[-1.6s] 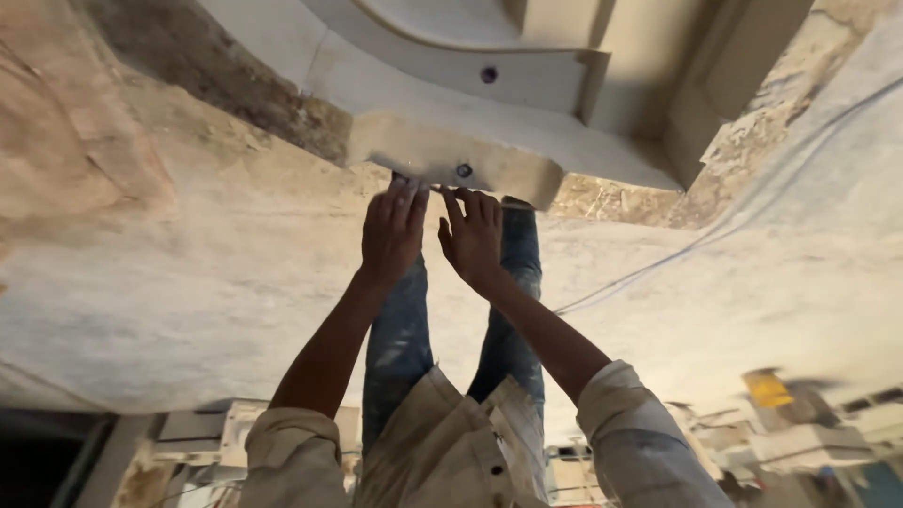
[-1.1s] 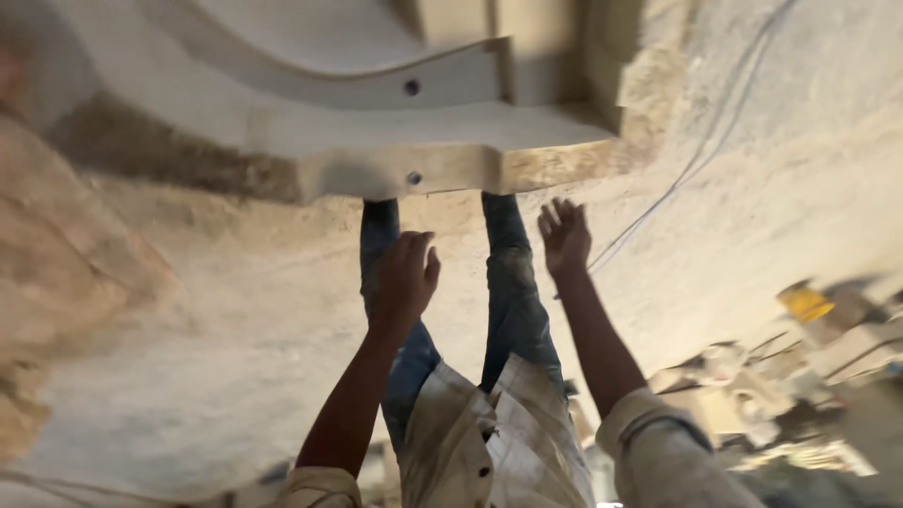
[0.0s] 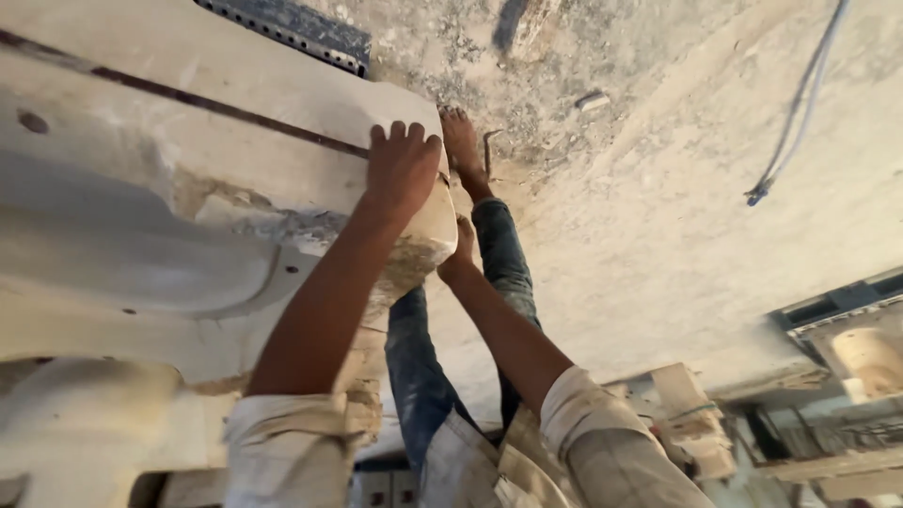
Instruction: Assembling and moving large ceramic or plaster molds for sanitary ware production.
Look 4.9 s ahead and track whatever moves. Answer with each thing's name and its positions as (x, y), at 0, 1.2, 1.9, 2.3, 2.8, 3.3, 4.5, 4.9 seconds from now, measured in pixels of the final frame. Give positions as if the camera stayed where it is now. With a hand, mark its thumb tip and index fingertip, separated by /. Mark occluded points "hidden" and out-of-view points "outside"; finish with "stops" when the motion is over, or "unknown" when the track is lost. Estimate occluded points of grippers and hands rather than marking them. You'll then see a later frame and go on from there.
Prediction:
rusty metal strap: (233, 111) (291, 102) (192, 78) (140, 44) outside outside (162, 85) (16, 11)
left hand: (428, 162)/(424, 152) (327, 148)/(310, 142) (318, 128)/(318, 138) (327, 137)/(323, 135) (287, 149)/(291, 163) (302, 142)/(299, 150) (144, 23)/(72, 70) outside/(67, 14)
right hand: (451, 210)/(444, 206) (486, 184)/(488, 186) outside outside outside outside outside (399, 82)/(377, 57)

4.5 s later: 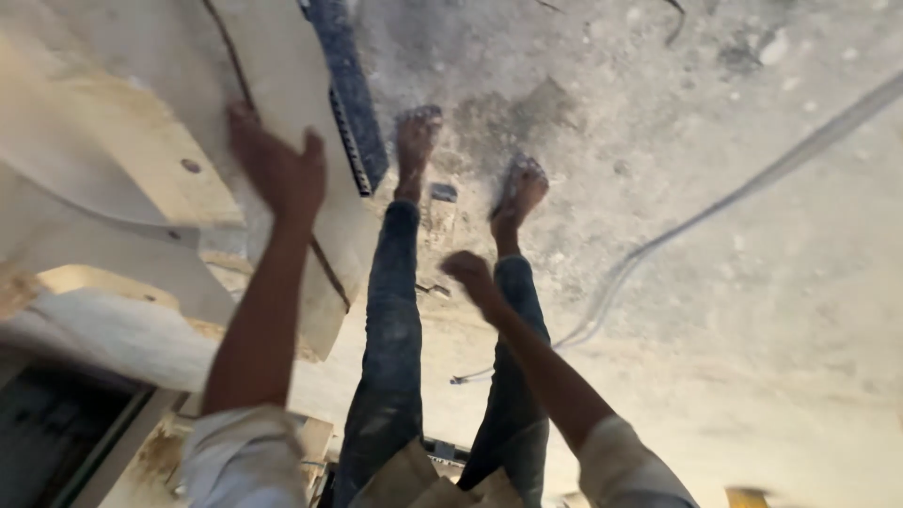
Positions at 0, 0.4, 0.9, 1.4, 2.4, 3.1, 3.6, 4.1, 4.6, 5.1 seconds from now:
rusty metal strap: (275, 169) (253, 105) (227, 94) (215, 91) (286, 106) (282, 99) (308, 109) (318, 179) (293, 113) (331, 139)
white and brown wedge block: hidden outside outside (351, 26) (295, 204) (306, 182) hidden hidden hidden hidden
plaster-stained wedge block with dark end: (442, 209) (442, 209) (442, 209) (442, 209) (442, 209) (442, 209) (442, 209) (473, 213) (516, 159) (280, 192)
left hand: (302, 131)/(230, 106) (317, 134)/(278, 123) (416, 85)/(371, 26) unknown
right hand: (445, 267)/(441, 268) (384, 262)/(387, 239) (325, 242)/(325, 227) (332, 218)/(340, 209) (341, 202)/(349, 216) (337, 203)/(344, 215) (325, 201)/(340, 212) (349, 224)/(349, 210) (346, 216)/(351, 202) (348, 219)/(355, 207)

